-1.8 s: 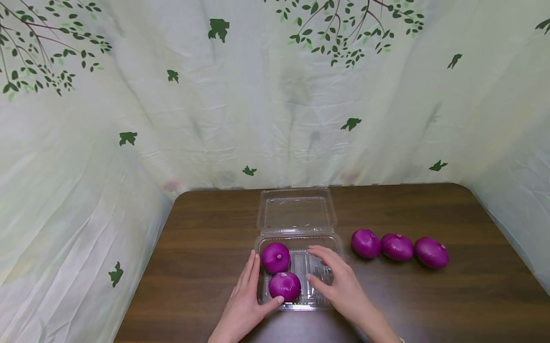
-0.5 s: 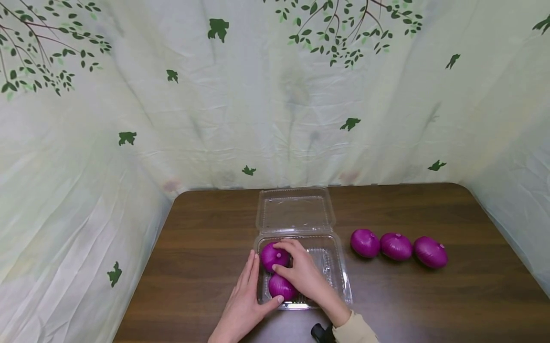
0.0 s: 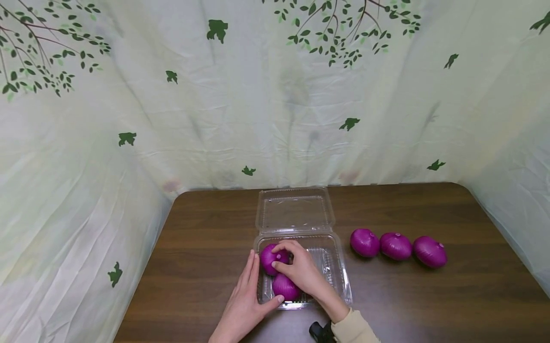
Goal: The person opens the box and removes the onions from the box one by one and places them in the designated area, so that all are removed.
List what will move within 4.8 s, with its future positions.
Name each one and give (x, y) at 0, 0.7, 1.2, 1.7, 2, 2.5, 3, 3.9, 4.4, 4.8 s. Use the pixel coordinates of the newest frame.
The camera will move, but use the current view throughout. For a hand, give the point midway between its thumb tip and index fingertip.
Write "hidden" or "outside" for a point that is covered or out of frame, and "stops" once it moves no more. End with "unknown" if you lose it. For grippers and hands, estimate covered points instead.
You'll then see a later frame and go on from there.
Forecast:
purple onion: (274, 259) (274, 263) (273, 262) (274, 261) (277, 258) (286, 256) (297, 254) (330, 258) (349, 261) (364, 266)
right hand: (264, 258) (264, 260) (265, 260) (265, 257) (269, 253) (278, 253) (290, 253) (324, 258) (346, 258) (361, 262)

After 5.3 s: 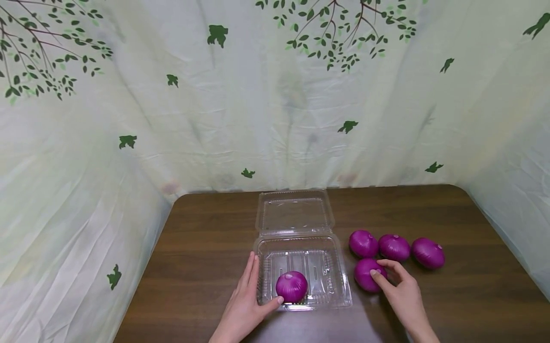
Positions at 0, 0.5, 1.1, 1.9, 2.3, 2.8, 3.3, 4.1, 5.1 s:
purple onion: (291, 287) (291, 287) (291, 287) (291, 287) (291, 287) (291, 287) (291, 287) (287, 284) (287, 270)
right hand: (365, 264) (367, 262) (364, 268) (364, 263) (373, 259) (354, 265) (310, 279) (279, 282) (280, 270)

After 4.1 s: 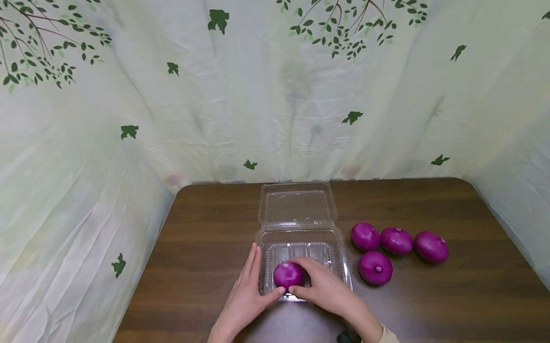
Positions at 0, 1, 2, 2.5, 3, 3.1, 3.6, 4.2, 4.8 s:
purple onion: (289, 276) (289, 263) (320, 258) (339, 262) (365, 265) (372, 266) (406, 273) (419, 276) (413, 274)
right hand: (281, 274) (282, 263) (310, 259) (333, 263) (358, 266) (364, 267) (395, 271) (410, 274) (396, 269)

